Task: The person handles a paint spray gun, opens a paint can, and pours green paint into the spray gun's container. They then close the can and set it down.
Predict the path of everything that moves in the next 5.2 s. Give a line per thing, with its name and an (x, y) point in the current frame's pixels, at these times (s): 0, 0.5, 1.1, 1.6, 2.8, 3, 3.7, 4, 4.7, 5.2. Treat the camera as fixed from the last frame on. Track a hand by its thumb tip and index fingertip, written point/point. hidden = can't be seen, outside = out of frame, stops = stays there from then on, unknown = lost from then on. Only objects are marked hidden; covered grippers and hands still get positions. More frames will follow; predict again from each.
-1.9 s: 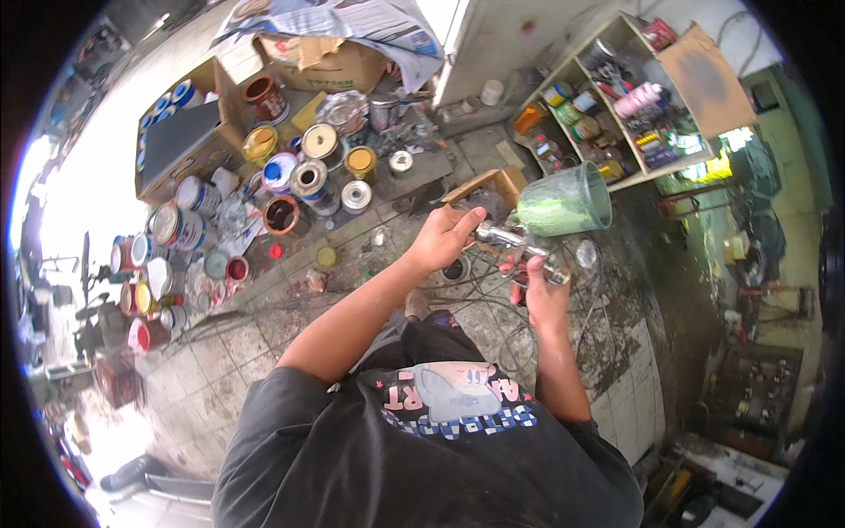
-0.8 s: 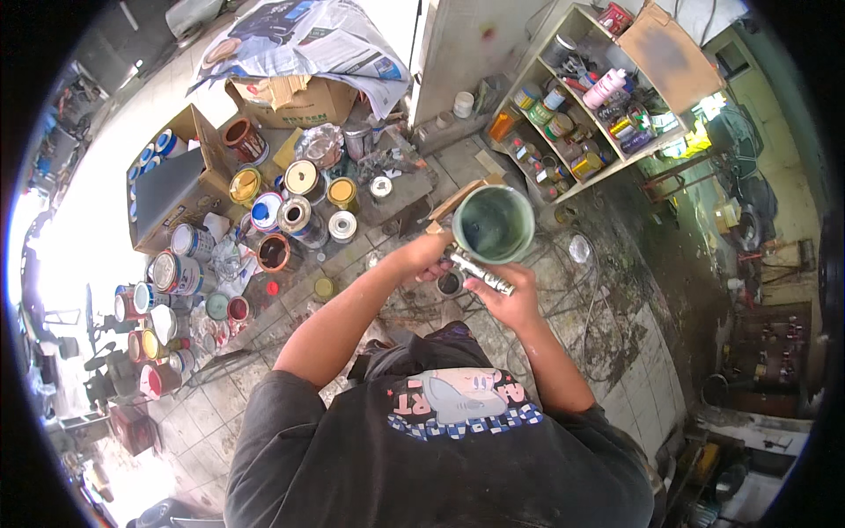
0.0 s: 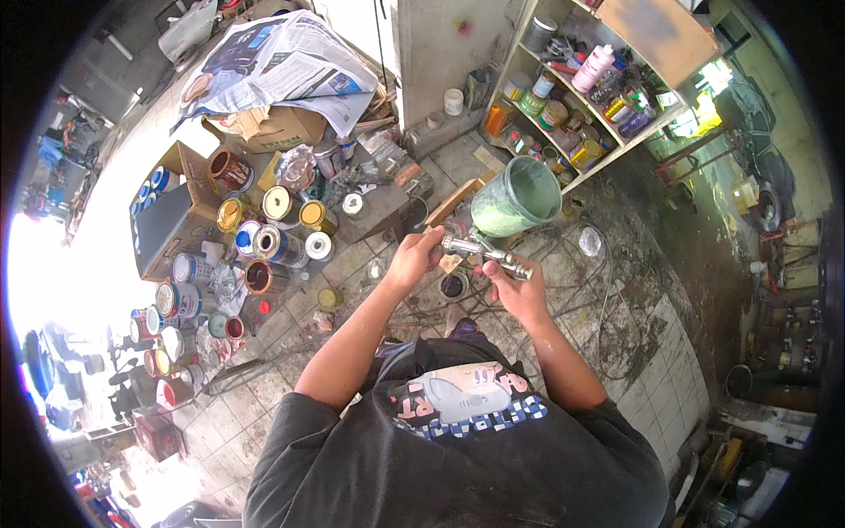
metal spray gun with green cup: (502, 222) (499, 226) (442, 230) (440, 250) (458, 272) (455, 269) (417, 268) (336, 299) (220, 390) (205, 384)
left hand: (439, 225)/(443, 252) (439, 228)/(440, 252) (399, 228)/(410, 226) (402, 251)/(410, 249) (425, 276)/(431, 272) (421, 274)/(427, 269) (384, 282)/(391, 277) (323, 316)/(328, 310) (225, 411)/(227, 403) (218, 406)/(219, 397)
right hand: (481, 263)/(478, 266) (483, 269)/(480, 265) (453, 276)/(465, 257) (456, 293)/(461, 282) (479, 302)/(481, 295) (477, 304)/(478, 292) (445, 300)/(444, 292) (371, 318)/(362, 310) (239, 389)/(237, 382) (223, 378)/(218, 373)

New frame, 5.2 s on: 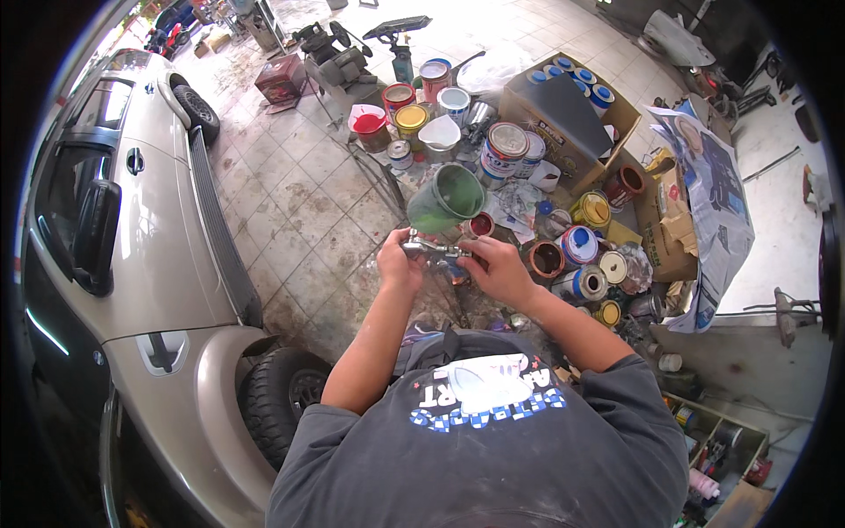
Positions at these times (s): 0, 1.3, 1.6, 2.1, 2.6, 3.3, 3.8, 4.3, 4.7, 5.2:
metal spray gun with green cup: (436, 219) (430, 231) (419, 239) (486, 244) (572, 386) (630, 485) (638, 475) (627, 448) (587, 397) (548, 338)
left hand: (402, 229)/(413, 228) (398, 242)/(406, 240) (388, 253)/(398, 251) (447, 235)/(461, 244) (464, 264)/(465, 268) (495, 304)/(494, 308) (491, 304)/(490, 305) (566, 434)/(580, 431) (554, 420)/(571, 416) (515, 369)/(532, 364)
right hand: (463, 261)/(466, 251) (456, 269)/(461, 262) (448, 281)/(452, 272) (469, 283)/(473, 257) (533, 394)/(552, 386) (612, 477)/(608, 479) (619, 467)/(609, 472) (593, 449)/(596, 443) (541, 405)/(551, 400) (507, 366)/(520, 356)

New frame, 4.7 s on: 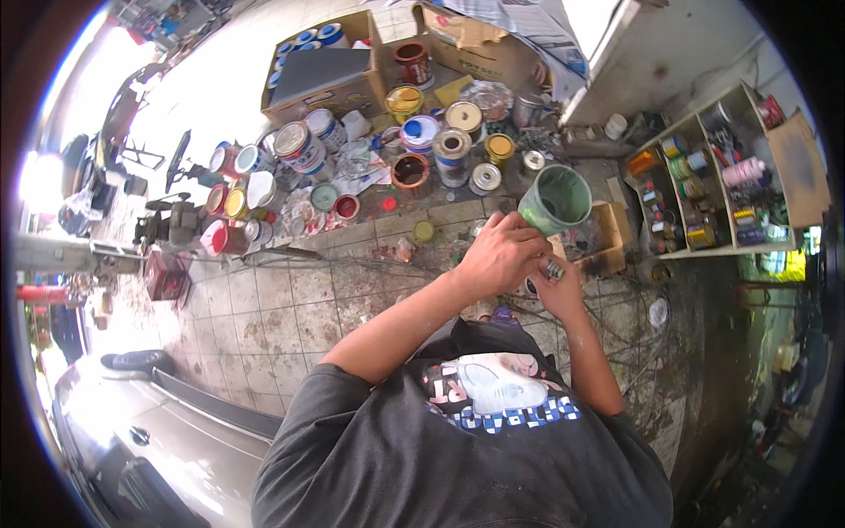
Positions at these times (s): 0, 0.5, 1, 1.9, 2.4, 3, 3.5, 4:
metal spray gun with green cup: (547, 219) (460, 219) (348, 263) (424, 248) (418, 241) (303, 246) (281, 243) (306, 179)
left hand: (538, 267)/(546, 248) (461, 268)/(468, 250) (367, 291)/(371, 281) (389, 297)/(391, 281) (358, 319)/(359, 313) (289, 321)/(291, 292) (259, 324)/(267, 304) (327, 292)/(334, 286)
right hand: (524, 267)/(532, 254) (462, 272)/(465, 254) (375, 303)/(374, 286) (419, 282)/(420, 259) (413, 276)/(408, 256) (344, 303)/(354, 267) (362, 293)/(347, 255) (311, 220)/(320, 201)

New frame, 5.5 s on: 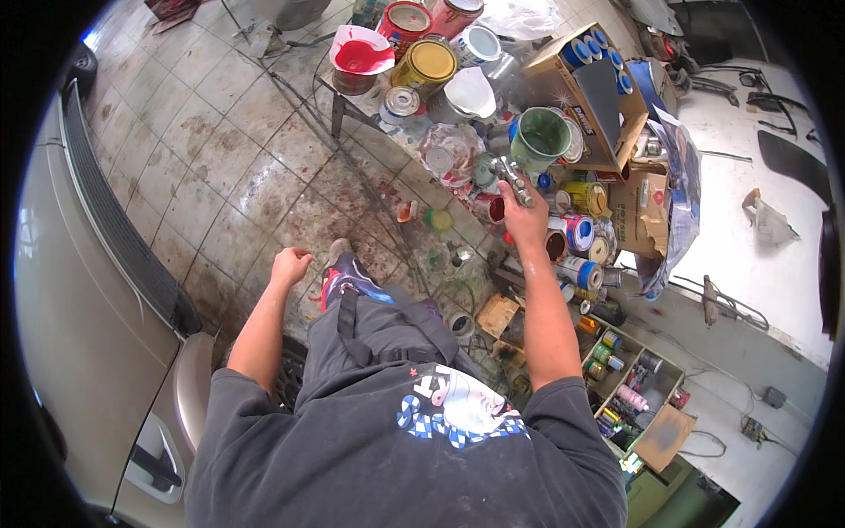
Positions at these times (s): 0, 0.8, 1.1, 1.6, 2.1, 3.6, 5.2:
metal spray gun with green cup: (531, 154) (508, 177) (484, 195) (392, 211) (393, 151) (409, 136) (263, 91)
left hand: (309, 258)/(306, 255) (327, 261)/(323, 258) (406, 252)/(407, 239) (389, 214)/(386, 193) (374, 163)/(352, 135) (393, 156)/(374, 127) (233, 116)/(240, 94)
right hand: (499, 182)/(513, 171) (482, 202)/(498, 190) (447, 217)/(466, 205) (388, 250)/(392, 220) (454, 195)/(457, 179) (494, 225)/(496, 216) (412, 92)/(427, 55)

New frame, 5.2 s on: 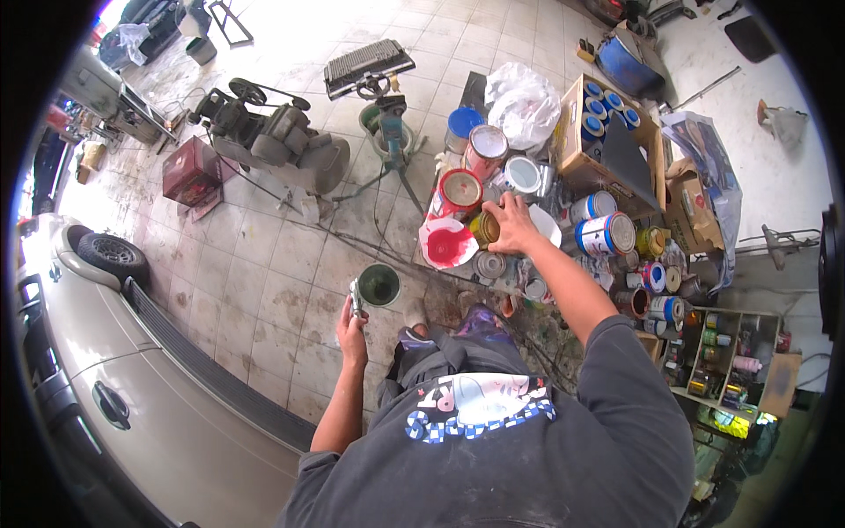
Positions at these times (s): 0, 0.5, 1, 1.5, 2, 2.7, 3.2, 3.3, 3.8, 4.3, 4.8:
metal spray gun with green cup: (371, 290) (358, 306) (364, 323) (350, 308) (346, 293) (356, 276) (405, 304) (408, 311) (423, 286) (467, 267) (504, 266)
yellow can of green paint: (482, 231) (482, 231) (486, 224) (491, 220) (510, 222) (588, 298) (653, 242) (647, 233) (646, 235) (665, 276) (651, 302)
gold paint can lid: (492, 224) (491, 188) (461, 189) stops
left hand: (360, 321)/(350, 296) (357, 338)/(343, 317) (364, 353)/(351, 333) (352, 338)/(339, 318) (348, 323)/(335, 305) (359, 308)/(343, 285) (412, 340)/(395, 312) (416, 348)/(399, 320) (424, 324)/(406, 296) (471, 300)/(460, 272) (506, 290)/(494, 265)
right hand: (492, 246)/(486, 209) (468, 205)/(485, 170) (479, 243)/(485, 191) (486, 233)/(494, 191) (507, 244)/(536, 190) (573, 321)/(600, 280) (643, 249)/(668, 209) (637, 236)/(662, 195) (629, 236)/(673, 222) (647, 287)/(686, 249) (635, 317)/(672, 272)

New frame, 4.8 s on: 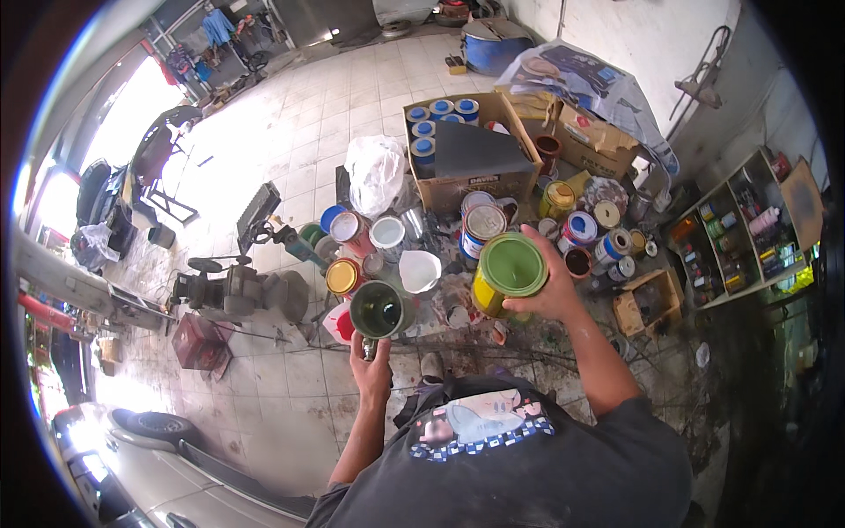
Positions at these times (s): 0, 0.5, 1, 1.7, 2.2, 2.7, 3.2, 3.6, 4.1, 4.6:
metal spray gun with green cup: (376, 319) (399, 314) (409, 316) (436, 316) (450, 311) (454, 318) (454, 321) (453, 319) (440, 316) (426, 320)
yellow can of green paint: (507, 273) (508, 288) (521, 295) (519, 264) (490, 273) (480, 273) (480, 270) (472, 274) (470, 276) (474, 288)
left hand: (386, 338)/(371, 323) (397, 333)/(367, 311) (401, 336)/(376, 313) (423, 333)/(402, 313) (435, 329)/(417, 308) (439, 330)/(425, 307) (438, 330)/(427, 308) (434, 328)/(425, 307) (422, 330)/(408, 313) (424, 337)/(396, 322)
right hand: (500, 297)/(518, 227) (507, 314)/(517, 247) (520, 328)/(526, 268) (516, 300)/(522, 241) (502, 307)/(467, 261) (499, 310)/(444, 279) (495, 306)/(432, 278) (489, 313)/(443, 254) (485, 311)/(451, 246) (484, 314)/(459, 262)

